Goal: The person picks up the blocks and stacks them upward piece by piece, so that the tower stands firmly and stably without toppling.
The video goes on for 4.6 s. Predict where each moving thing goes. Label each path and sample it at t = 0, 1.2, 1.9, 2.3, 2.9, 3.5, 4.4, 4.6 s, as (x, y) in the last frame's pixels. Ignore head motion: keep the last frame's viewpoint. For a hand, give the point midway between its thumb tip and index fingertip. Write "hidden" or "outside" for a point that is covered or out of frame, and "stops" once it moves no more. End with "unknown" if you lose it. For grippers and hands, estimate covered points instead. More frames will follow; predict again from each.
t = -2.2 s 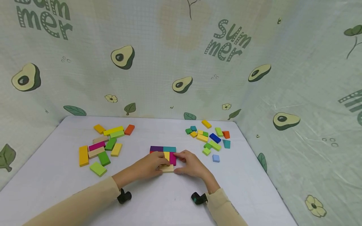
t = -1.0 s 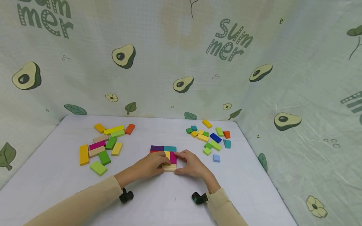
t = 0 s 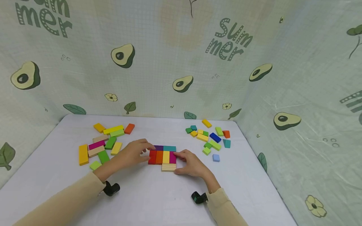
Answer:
pale yellow block: (117, 148) (120, 150) (127, 155) (139, 159) (152, 166) (154, 167) stops
left hand: (151, 157) (119, 153) (127, 156) (138, 162) (151, 170) (154, 170) (155, 159) (155, 158)

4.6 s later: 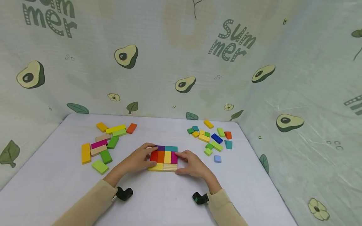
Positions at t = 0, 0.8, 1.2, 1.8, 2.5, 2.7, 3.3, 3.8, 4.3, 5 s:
light green block: (217, 146) (217, 146) (217, 146) (218, 147) (220, 148) (216, 144) (180, 153) (173, 156) stops
right hand: (175, 164) (180, 160) (209, 146) (218, 149) (220, 149) (215, 146) (178, 155) (171, 158) stops

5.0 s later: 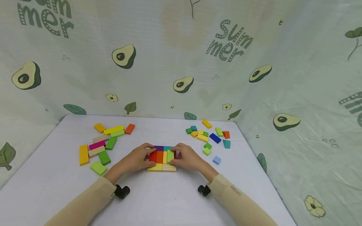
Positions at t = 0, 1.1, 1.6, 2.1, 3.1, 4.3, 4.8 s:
green block: (111, 143) (111, 143) (115, 145) (120, 150) (154, 153) (156, 156) (156, 156)
left hand: (156, 159) (122, 142) (116, 148) (120, 154) (155, 157) (153, 153) (122, 130)

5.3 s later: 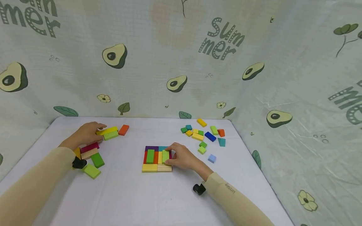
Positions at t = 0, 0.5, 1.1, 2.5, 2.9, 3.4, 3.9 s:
long bright yellow block: (107, 131) (109, 130) (108, 129) (156, 151) stops
left hand: (102, 134) (102, 134) (103, 131) (154, 153) stops

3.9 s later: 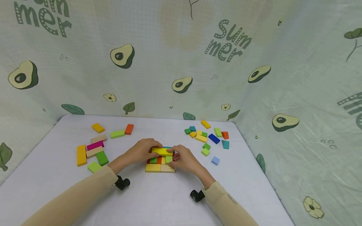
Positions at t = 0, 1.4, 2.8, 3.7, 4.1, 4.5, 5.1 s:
long orange-yellow block: (81, 155) (82, 155) (72, 157) (96, 151) (132, 153) (151, 156) (161, 157)
left hand: (160, 154) (89, 157) (70, 161) (93, 155) (129, 157) (150, 159) (158, 158)

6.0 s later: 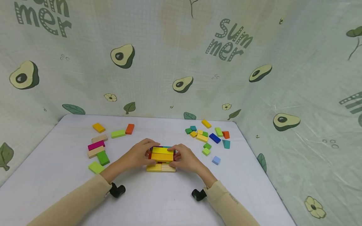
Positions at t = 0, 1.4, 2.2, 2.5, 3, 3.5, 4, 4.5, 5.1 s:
pale yellow block: (203, 138) (203, 138) (203, 138) (203, 138) (202, 138) (199, 141) (192, 147) (188, 151) (177, 149)
right hand: (169, 159) (169, 158) (171, 157) (185, 147) (203, 143) (199, 145) (193, 151) (189, 154) (176, 153)

